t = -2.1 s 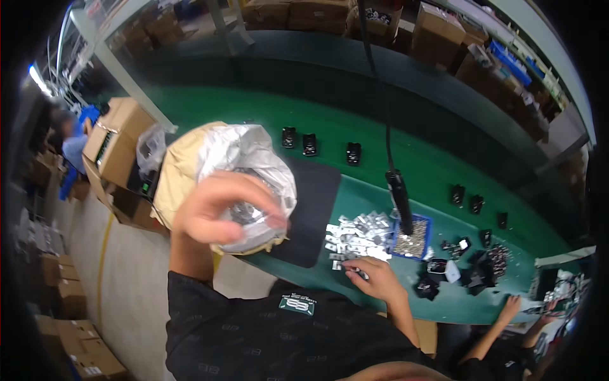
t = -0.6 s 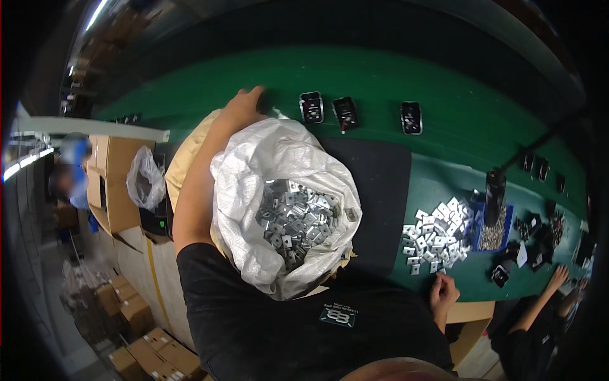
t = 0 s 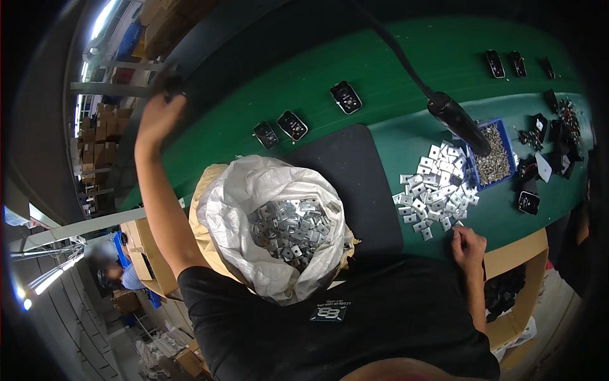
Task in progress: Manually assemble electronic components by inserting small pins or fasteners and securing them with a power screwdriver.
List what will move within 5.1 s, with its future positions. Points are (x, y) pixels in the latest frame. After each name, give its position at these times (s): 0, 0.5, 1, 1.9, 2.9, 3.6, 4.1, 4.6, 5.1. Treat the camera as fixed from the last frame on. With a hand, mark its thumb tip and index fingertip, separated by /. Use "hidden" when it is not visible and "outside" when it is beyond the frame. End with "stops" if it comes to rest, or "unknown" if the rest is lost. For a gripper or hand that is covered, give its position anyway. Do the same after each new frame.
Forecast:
black plastic housing: (173, 87) (209, 59) hidden hidden hidden hidden hidden hidden hidden
bunch of black plastic housings: (291, 125) (291, 125) (291, 125) (310, 120) (363, 86) (351, 88) (337, 84) (353, 87) (338, 88)
left hand: (183, 100)/(173, 68) (217, 71)/(212, 54) (250, 106)/(241, 110) (296, 101)/(265, 108) (347, 85)/(331, 58) (322, 89)/(315, 73) (316, 88)/(309, 75) (321, 90)/(315, 74) (316, 92)/(301, 81)
right hand: (458, 232)/(457, 229) (454, 234)/(454, 233) (453, 238)/(453, 234) (455, 240)/(455, 236) (447, 237)/(445, 233) (441, 231)/(436, 227) (440, 230)/(436, 226) (443, 235)/(439, 232) (445, 239)/(441, 236)

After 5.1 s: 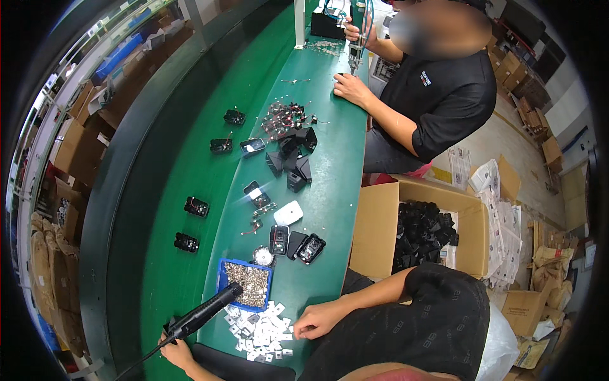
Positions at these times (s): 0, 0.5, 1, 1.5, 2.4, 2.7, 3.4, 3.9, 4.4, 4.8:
black electric screwdriver: (205, 311) (205, 311) (205, 311) (205, 311) (205, 311) (205, 311) (205, 311) (205, 311) (193, 315) (182, 281)
bunch of black plastic housings: (171, 330) (171, 334) (169, 335) (188, 370) (231, 226) (239, 222) (241, 230) (233, 229) stops
left hand: (172, 334)/(161, 333) (172, 338)/(162, 339) (170, 340)/(163, 341) (188, 377)/(179, 374) (223, 232)/(212, 234) (235, 226)/(223, 227) (244, 243)/(228, 227) (252, 337)/(241, 331) (267, 340)/(246, 328) (259, 343)/(244, 335)
right hand: (303, 337)/(300, 338) (304, 337)/(301, 339) (304, 338)/(301, 339) (310, 329)/(305, 331) (333, 226)/(330, 225) (335, 226)/(332, 225) (334, 223)/(332, 222) (242, 319)/(201, 285) (208, 320)/(184, 302) (191, 305)/(185, 281)

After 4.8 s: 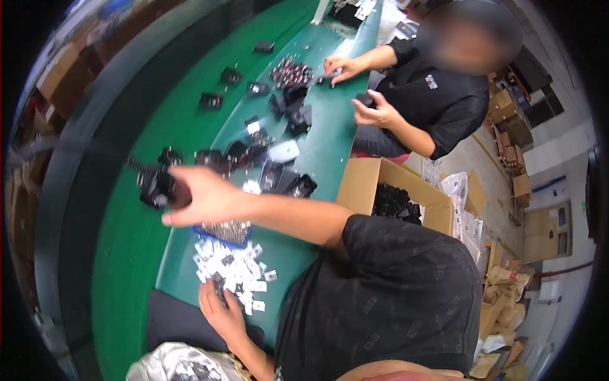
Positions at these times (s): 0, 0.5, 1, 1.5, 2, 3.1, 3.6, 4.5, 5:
black electric screwdriver: (166, 188) (193, 179) (196, 172) (210, 141) (187, 161) (241, 165) (245, 210) (222, 261) (203, 256)
black plastic housing: (157, 186) (157, 186) (157, 186) (156, 193) (153, 239) (177, 278) stops
small square metal plate: hidden (216, 285) (160, 226) (151, 192) (157, 236) (177, 268) stops
left hand: (225, 292)/(210, 280) (218, 289)/(209, 284) (162, 225)/(157, 225) (151, 195)/(145, 196) (149, 234)/(142, 229) (225, 215)/(219, 210) (219, 255)/(229, 240) (228, 275)/(235, 261) (222, 271)/(169, 259)
right hand: (169, 220)/(167, 191) (196, 203)/(180, 172) (197, 195)/(181, 171) (199, 181)/(191, 157) (176, 202)/(176, 178) (248, 153)/(224, 114) (285, 175)/(231, 140) (270, 244)/(200, 211) (233, 237)/(175, 193)

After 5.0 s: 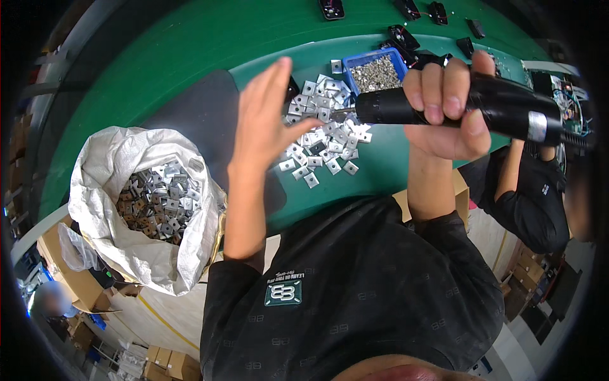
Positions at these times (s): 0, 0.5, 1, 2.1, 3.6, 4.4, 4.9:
black electric screwdriver: (457, 105) (356, 37) (342, 40) (474, 51) (482, 106) (464, 71) (458, 59)
black plastic housing: (290, 89) (276, 83) (274, 82) (275, 81) (246, 90) (245, 82) (229, 32)
small square metal plate: (277, 79) (277, 79) (275, 79) (274, 76) (252, 85) (244, 77) (235, 54)
left hand: (316, 123)/(291, 62) (295, 101)/(273, 63) (294, 101)/(275, 63) (290, 94)/(265, 61) (288, 91)/(257, 57) (266, 94)/(234, 65) (269, 41)/(250, 11)
right hand: (478, 125)/(481, 45) (322, 38)/(333, 7) (312, 43)/(323, 12) (439, 47)/outside (462, 80)/(500, 62) (442, 63)/(453, 26) (433, 62)/(431, 24)

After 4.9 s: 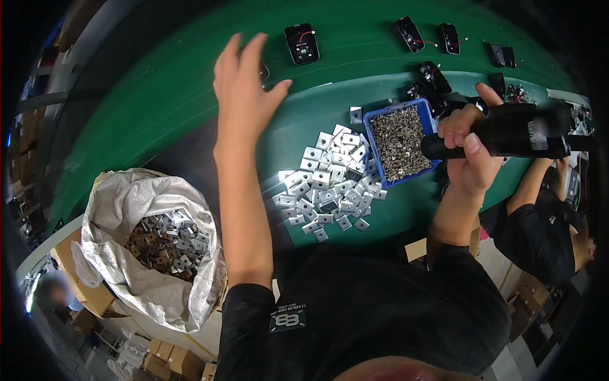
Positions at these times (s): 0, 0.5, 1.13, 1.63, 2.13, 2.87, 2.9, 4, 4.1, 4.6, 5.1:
black electric screwdriver: (495, 135) (496, 138) (482, 144) (479, 147) (485, 145) (487, 172) (485, 174) (450, 203) (452, 205) (425, 188) (347, 139)
black plastic housing: (302, 44) (303, 60) (286, 140) (286, 140) (286, 140) (286, 140) (286, 140) (286, 140) (286, 140) (286, 140) (294, 142)
small square metal plate: (239, 107) (229, 78) stops
small square metal plate: hidden hidden (286, 175) (289, 176) (281, 124) (286, 139) (286, 139) (286, 139) (286, 139) (286, 139) (290, 135)
left hand: (281, 78)/(259, 42) (301, 89)/(298, 70) (279, 188)/(273, 172) (285, 180)/(280, 172) (282, 132)/(276, 119) (358, 176)/(347, 149) (369, 181)/(359, 155) (361, 196)/(366, 183) (362, 197)/(369, 185) (311, 173)/(285, 123) (308, 160)/(289, 116)
right hand: (468, 140)/(471, 79) (471, 149)/(468, 81) (489, 151)/(478, 79) (488, 160)/(476, 82) (499, 157)/(483, 80) (527, 210)/(539, 133) (527, 215)/(539, 134) (506, 261)/(531, 181) (504, 266)/(532, 190) (465, 243)/(507, 184) (327, 138)/(363, 66)

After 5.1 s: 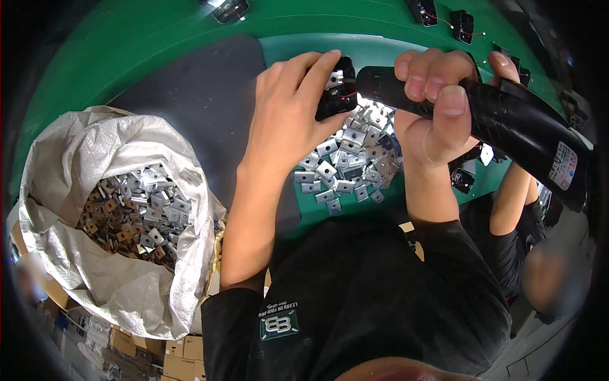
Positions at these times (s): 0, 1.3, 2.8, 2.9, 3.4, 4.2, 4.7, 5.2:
black electric screwdriver: (471, 110) (536, 143) (549, 150) (548, 143) (542, 135) (553, 154) (547, 195) (521, 165)
black plastic housing: (336, 88) (307, 20) (260, 11) stops
black plastic housing: (422, 10) (422, 10) (422, 10) (422, 10) (422, 10) (350, 4) (339, 65) (339, 65)
small square metal plate: (335, 79) (307, 14) (260, 8) stops
small square metal plate: hidden hidden (411, 5) (405, 0) outside (379, 0) (333, 57) (333, 57)
left hand: (339, 114)/(338, 56) (320, 42)/outside (396, 9)/outside (393, 2)/outside outside outside (360, 73)/(365, 33) (396, 148)/(397, 135)
right hand: (452, 99)/(506, 54) (518, 127)/(536, 97) (528, 137)/(540, 94) (529, 133)/(537, 87) (520, 125)/(523, 75) (534, 142)/(543, 95) (555, 200)/(574, 155) (547, 192)/(568, 135)

